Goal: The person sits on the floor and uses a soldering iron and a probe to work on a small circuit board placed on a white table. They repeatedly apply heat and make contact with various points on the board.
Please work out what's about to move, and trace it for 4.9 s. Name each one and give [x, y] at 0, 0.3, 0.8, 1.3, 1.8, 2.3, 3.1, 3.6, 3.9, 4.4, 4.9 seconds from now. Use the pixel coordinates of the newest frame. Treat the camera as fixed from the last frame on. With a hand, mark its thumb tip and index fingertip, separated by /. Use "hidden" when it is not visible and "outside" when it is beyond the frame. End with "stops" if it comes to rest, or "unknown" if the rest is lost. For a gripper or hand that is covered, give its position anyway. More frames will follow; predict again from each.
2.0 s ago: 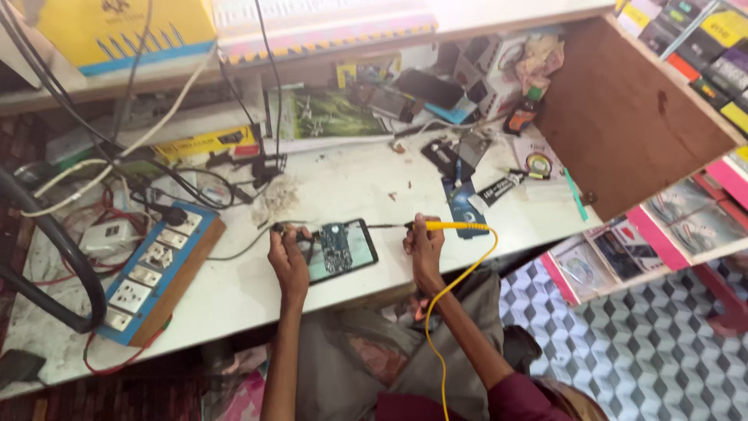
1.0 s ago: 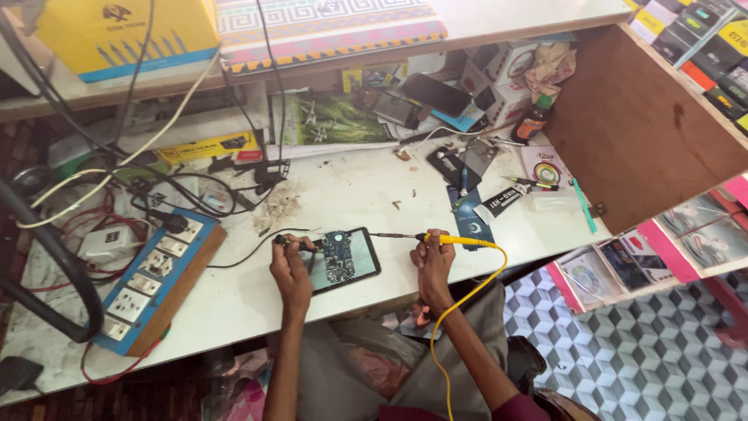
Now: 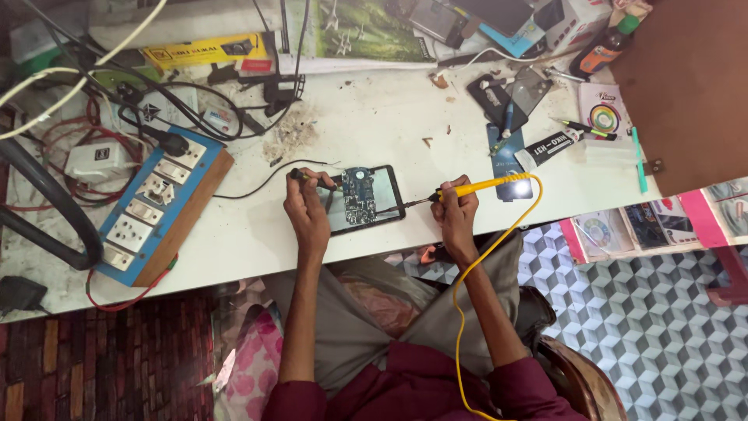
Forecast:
yellow soldering iron: [460, 191] [457, 195] [461, 198] [457, 191] [454, 192] [457, 192] [453, 193] [449, 192] [444, 191] [451, 185] [459, 181]
black and green probe screwdriver: [313, 180] [312, 186] [314, 189] [307, 179] [304, 183] [307, 184] [310, 184] [305, 181] [297, 177] stops
left hand: [310, 174]/[319, 175] [309, 181]/[317, 182] [310, 186]/[318, 186] [303, 175]/[311, 177] [300, 177]/[308, 179] [303, 179]/[312, 180] [307, 181]/[314, 181] [299, 177]/[305, 176] [293, 173]/[299, 173] stops
right hand: [447, 178]/[450, 191] [444, 183]/[447, 198] [446, 188]/[451, 200] [442, 180]/[446, 191] [441, 182]/[445, 195] [442, 182]/[447, 197] [437, 184]/[440, 196] [432, 183]/[434, 195] [428, 183]/[431, 195] [442, 180]/[437, 180] [447, 172]/[441, 178]

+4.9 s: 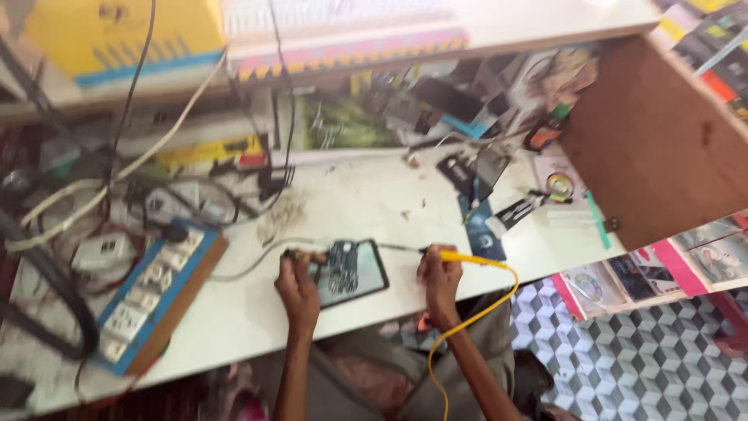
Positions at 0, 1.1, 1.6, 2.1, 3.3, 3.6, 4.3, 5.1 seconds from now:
right hand: [436, 248]/[431, 254] [445, 251]/[446, 262] [429, 256]/[432, 263] [431, 254]/[431, 261] stops

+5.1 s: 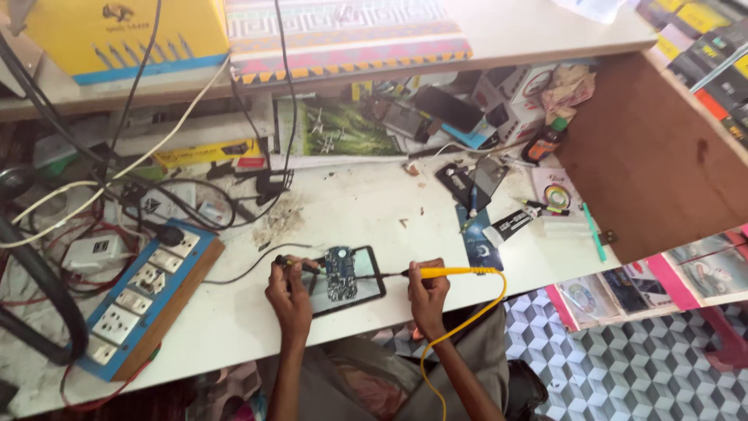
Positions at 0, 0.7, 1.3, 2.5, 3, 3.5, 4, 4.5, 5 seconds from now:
yellow soldering iron: [430, 272] [431, 272] [434, 267] [436, 267] [434, 264] [421, 271] [416, 276] [387, 240] [368, 237]
right hand: [413, 263]/[416, 271] [414, 264]/[418, 271] [422, 258]/[421, 269] [421, 260]/[422, 269] [421, 255]/[419, 267] [406, 261]/[408, 271] [400, 266]/[405, 276] [366, 237]/[380, 249] [345, 244]/[366, 245]

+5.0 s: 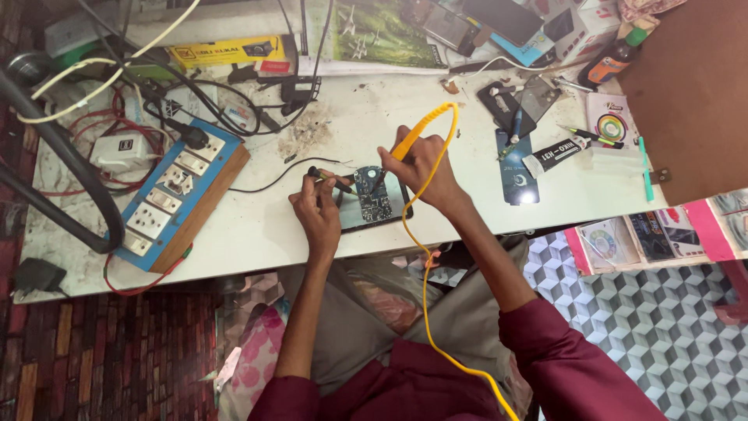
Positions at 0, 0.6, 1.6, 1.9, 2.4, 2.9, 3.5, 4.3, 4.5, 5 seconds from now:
yellow soldering iron: [403, 147] [458, 175] [455, 189] stops
left hand: [331, 174]/[333, 180] [331, 177]/[335, 180] [330, 172]/[336, 176] [329, 186]/[334, 185] [319, 186]/[324, 184] [330, 186]/[335, 182] [330, 186]/[334, 185] [327, 180]/[333, 181] stops
right hand: [379, 152]/[400, 156] [445, 163]/[441, 173] [441, 177]/[439, 188] [443, 179]/[441, 190] [442, 181]/[441, 192] [440, 177]/[440, 189] [446, 182]/[446, 194] stops

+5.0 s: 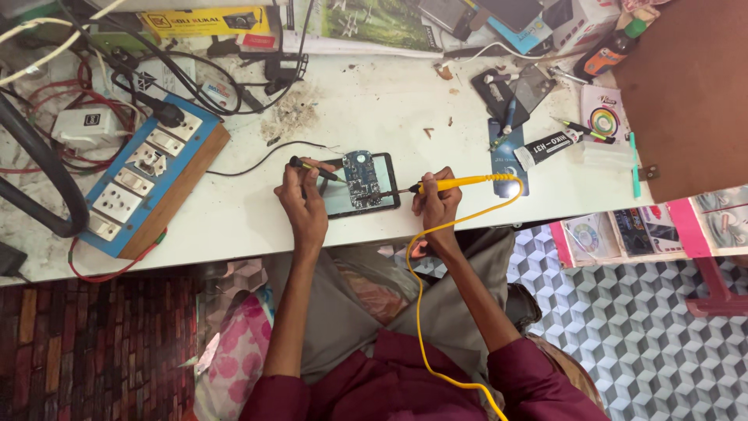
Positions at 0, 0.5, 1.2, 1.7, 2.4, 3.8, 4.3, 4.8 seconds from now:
yellow soldering iron: [444, 184] [444, 187] [411, 177] [403, 170] [417, 195] [401, 166] [404, 173] [454, 184]
right hand: [428, 173]/[430, 187] [429, 176]/[432, 189] [387, 171]/[403, 182] [374, 173]/[392, 176] [394, 187]/[406, 197] [378, 169]/[398, 176] [377, 176]/[399, 177] [437, 172]/[436, 180]

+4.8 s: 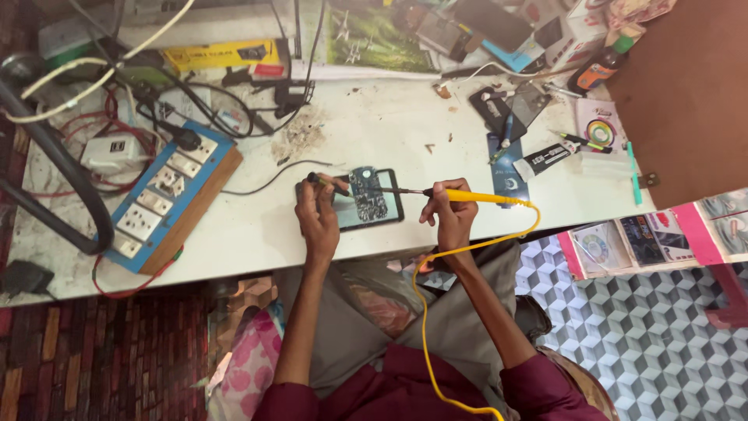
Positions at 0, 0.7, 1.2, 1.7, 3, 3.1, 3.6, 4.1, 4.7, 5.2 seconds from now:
yellow soldering iron: [456, 195] [452, 194] [450, 193] [451, 194] [445, 196] [446, 192] [436, 193] [406, 149] [411, 162] [410, 164]
right hand: [439, 184]/[439, 192] [436, 181]/[434, 193] [433, 183]/[433, 194] [435, 183]/[434, 194] [427, 183]/[428, 193] [428, 182]/[427, 191] [415, 182]/[417, 191] [380, 153]/[398, 166] [385, 165]/[395, 151] [388, 165]/[394, 166]

